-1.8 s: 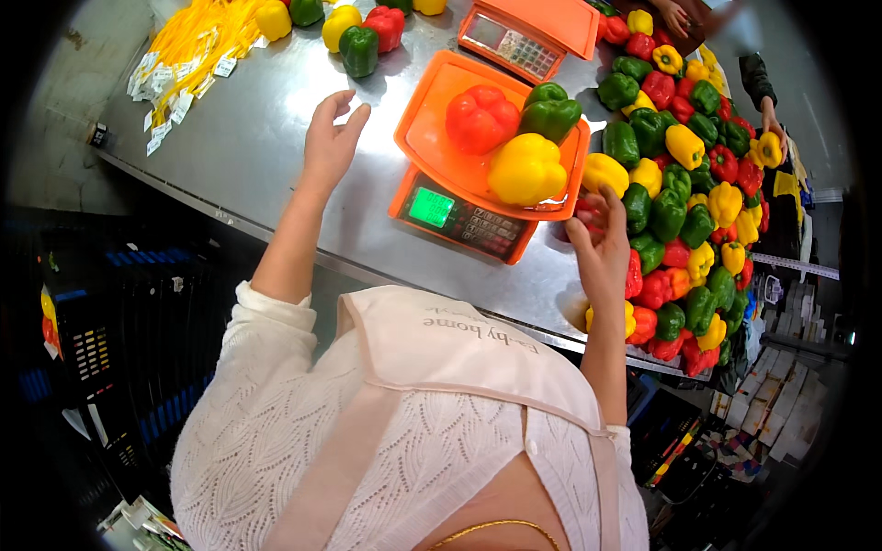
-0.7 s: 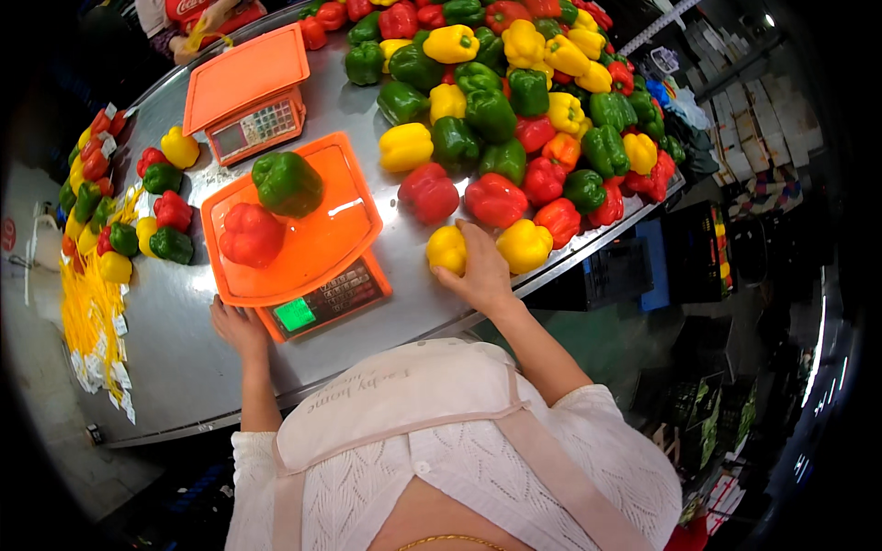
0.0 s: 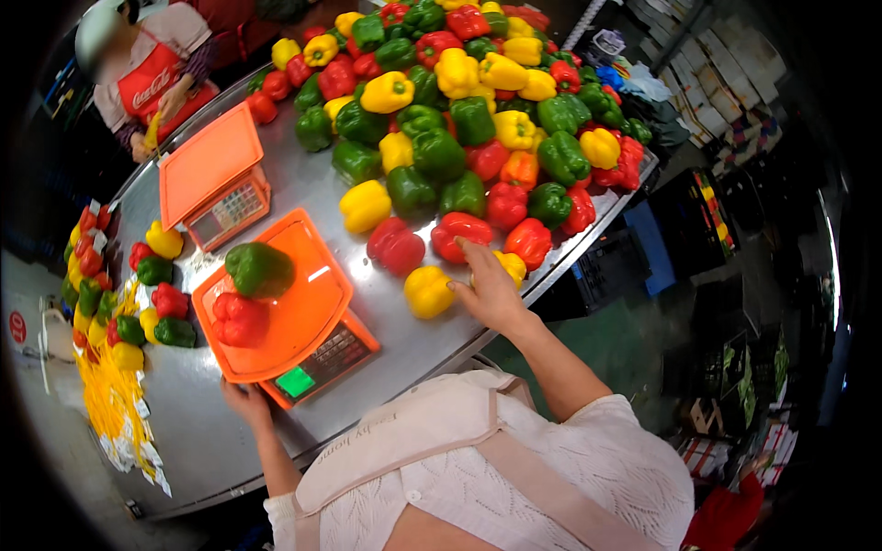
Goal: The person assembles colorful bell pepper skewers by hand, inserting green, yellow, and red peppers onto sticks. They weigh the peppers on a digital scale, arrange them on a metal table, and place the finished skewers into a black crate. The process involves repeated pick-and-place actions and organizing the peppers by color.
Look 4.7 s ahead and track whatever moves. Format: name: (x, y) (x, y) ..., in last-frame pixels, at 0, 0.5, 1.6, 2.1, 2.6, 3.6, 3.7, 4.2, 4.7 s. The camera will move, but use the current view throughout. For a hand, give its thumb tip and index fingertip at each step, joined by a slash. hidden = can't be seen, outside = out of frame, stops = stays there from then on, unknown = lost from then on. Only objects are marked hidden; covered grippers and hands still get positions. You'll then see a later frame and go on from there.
yellow bell pepper: (536, 85) (536, 85) (532, 86) (539, 121) (332, 277) (312, 289) (312, 289) (298, 306) (296, 311)
left hand: (245, 374)/(230, 367) (306, 327)/(293, 315) (384, 295)/(364, 291) (405, 301)/(393, 299) (309, 398)/(304, 396) (226, 392)/(225, 388) (216, 387)/(213, 382) (272, 335)/(212, 317) (311, 340)/(219, 313)
right hand: (454, 284)/(462, 240) (520, 234)/(523, 203) (538, 91)/(541, 70) (567, 115)/(530, 109) (341, 300)/(318, 247) (382, 257)/(377, 231) (365, 255)/(359, 228) (323, 289)/(315, 273) (281, 285)/(273, 220)

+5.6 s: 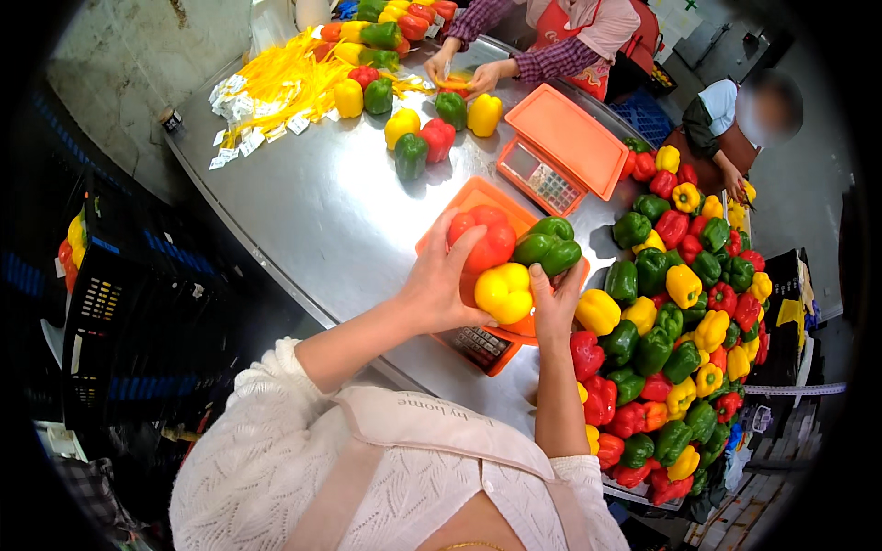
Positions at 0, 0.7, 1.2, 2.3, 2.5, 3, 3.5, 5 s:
yellow bell pepper: (504, 292) (348, 206) (341, 227) (341, 222) (331, 205) (334, 199) (335, 203) (366, 114)
red bell pepper: (482, 238) (330, 166) (328, 190) (329, 185) (320, 168) (322, 165) (322, 169) (353, 79)
green bell pepper: (547, 247) (378, 165) (366, 191) (367, 188) (360, 171) (353, 152) (353, 152) (398, 78)
green bell pepper: (451, 110) (451, 110) (451, 110) (451, 110) (451, 110) (451, 110) (456, 111) outside
left hand: (487, 319)/(480, 226) (333, 231)/(323, 155) (332, 245)/(324, 183) (335, 242)/(322, 179) (330, 225)/(314, 163) (330, 218)/(316, 159) (329, 221)/(314, 162) (359, 133)/(347, 68)
right hand: (532, 264)/(560, 241) (361, 184)/(404, 165) (349, 208)/(393, 189) (351, 204)/(391, 184) (343, 190)/(383, 164) (353, 179)/(385, 150) (457, 124)/(474, 98) (387, 106)/(426, 78)

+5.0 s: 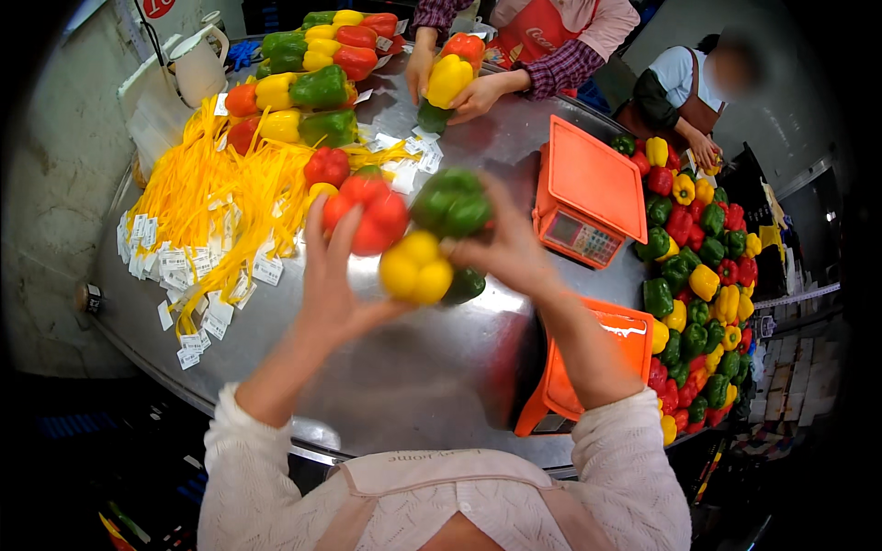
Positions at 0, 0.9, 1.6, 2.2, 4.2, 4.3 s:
yellow bell pepper: (415, 269) (474, 186) (490, 189) stops
red bell pepper: (365, 215) (456, 150) (466, 152) stops
green bell pepper: (451, 204) (498, 152) (507, 154) stops
yellow mesh sleeves with white tags: (214, 207) (214, 207) (214, 207) (217, 201) (197, 235) (204, 219)
left hand: (412, 297)/(360, 207) (467, 199)/(453, 131) (315, 333)/(308, 323) (254, 260)/(253, 255) (203, 160)/(201, 148) (197, 143)/(195, 135)
right hand: (443, 250)/(467, 177) (494, 171)/(525, 157) (494, 426)/(492, 391) (486, 425)/(490, 400) (397, 325)/(402, 310) (399, 325)/(402, 312)

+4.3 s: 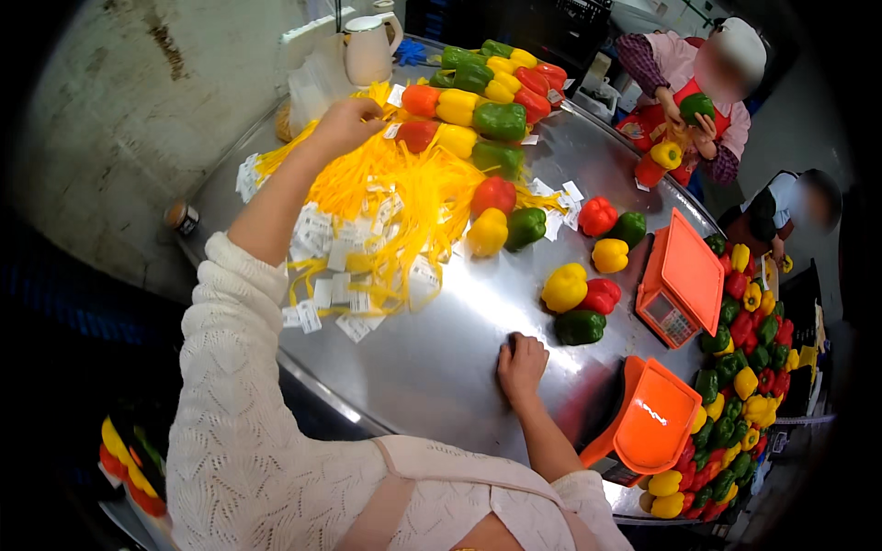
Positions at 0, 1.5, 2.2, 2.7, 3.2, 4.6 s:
netted three-pepper pack: (503, 87) (502, 76) (522, 40) outside hidden (172, 513)
left hand: (382, 124)/(377, 116) (502, 94)/(521, 66) (526, 61)/(516, 26) outside unknown
right hand: (506, 348)/(512, 338) (502, 365)/(509, 353) (502, 361)/(507, 353) (509, 339)/(510, 337) (523, 314)/(525, 307) (514, 383)/(518, 368)

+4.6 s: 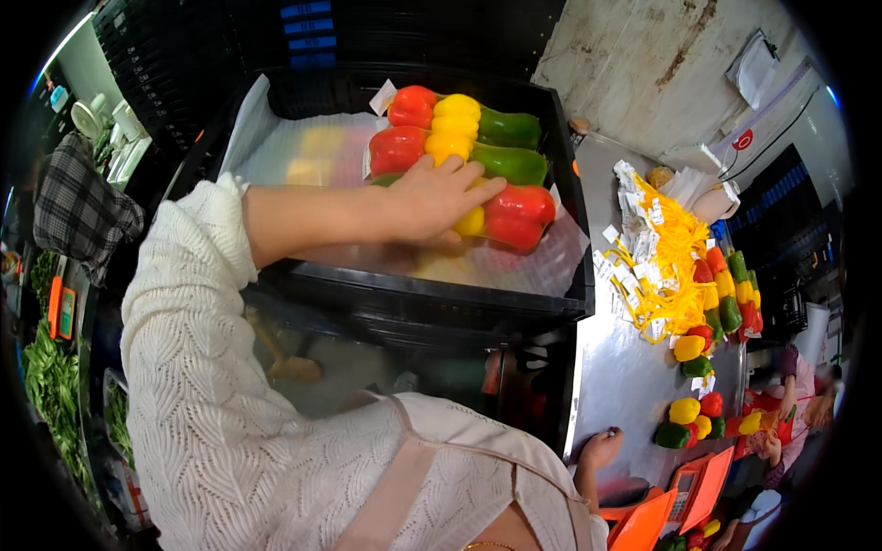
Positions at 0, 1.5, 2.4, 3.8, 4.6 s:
netted three-pepper pack: (748, 295) (748, 295) (749, 287) (759, 293) (822, 324)
left hand: (457, 240)/(498, 181) (719, 324)/(746, 302) (732, 295)/(744, 286) (749, 293)/(770, 290) (802, 299)/(836, 290)
right hand: (607, 436)/(615, 430) (596, 429)/(603, 424) (621, 410)/(629, 407) (619, 409)/(625, 406) (626, 396)/(627, 395)

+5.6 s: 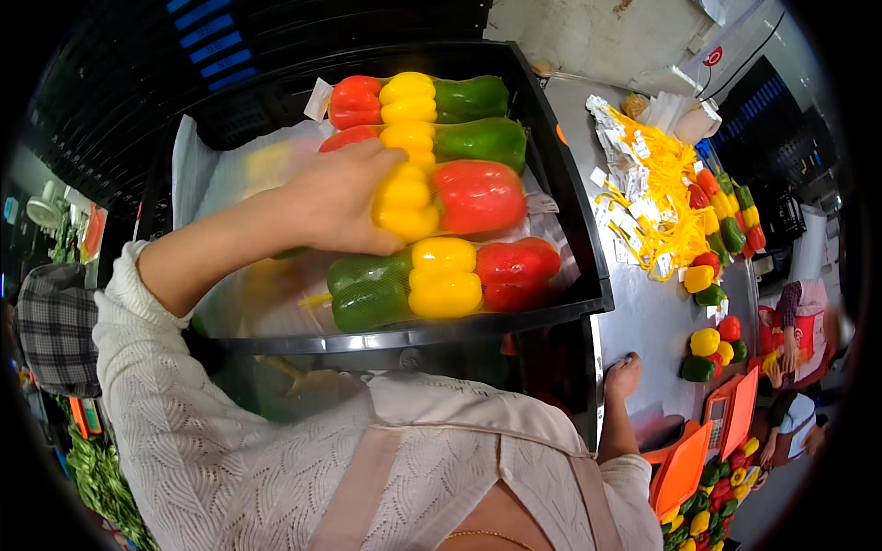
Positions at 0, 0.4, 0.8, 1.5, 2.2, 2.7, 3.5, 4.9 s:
netted three-pepper pack: (407, 201) (431, 200) (435, 212) hidden hidden hidden hidden hidden
netted three-pepper pack: (719, 204) (719, 204) (719, 204) (719, 204) (720, 210) (710, 209) (707, 224) (722, 312)
left hand: (384, 238)/(396, 156) (422, 236)/(446, 155) (536, 92)/(530, 48) (774, 251)/(789, 235) (736, 221)/(734, 209) (734, 234)/(723, 222) (705, 237)/(722, 224) (753, 301)/(748, 286)
right hand: (625, 363)/(633, 356) (622, 365)/(630, 358) (621, 363)/(625, 358) (631, 372)/(638, 364) (643, 358)/(651, 353) (643, 362)/(652, 357) (645, 362)/(652, 357) (670, 341)/(668, 335)

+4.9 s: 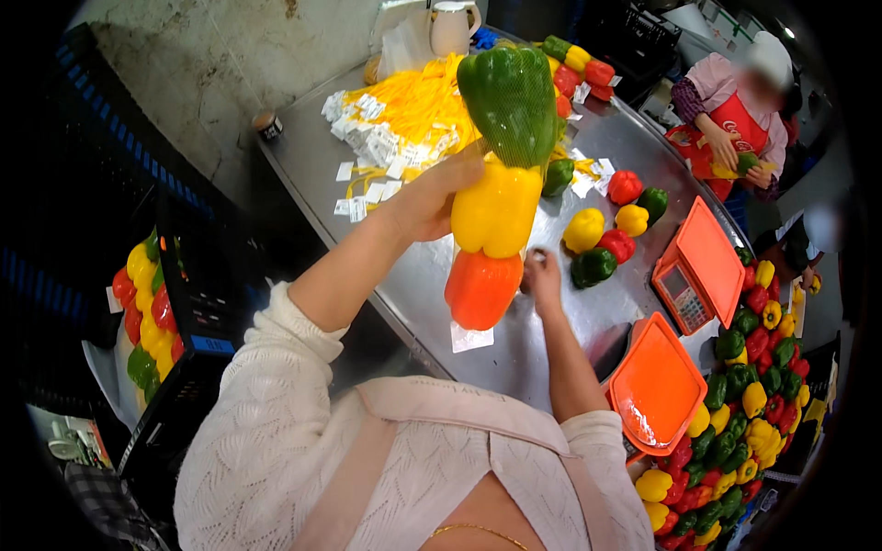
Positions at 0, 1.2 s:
netted three-pepper pack: (496, 204) (497, 232)
right hand: (526, 259)/(528, 252) (497, 288)/(529, 217)

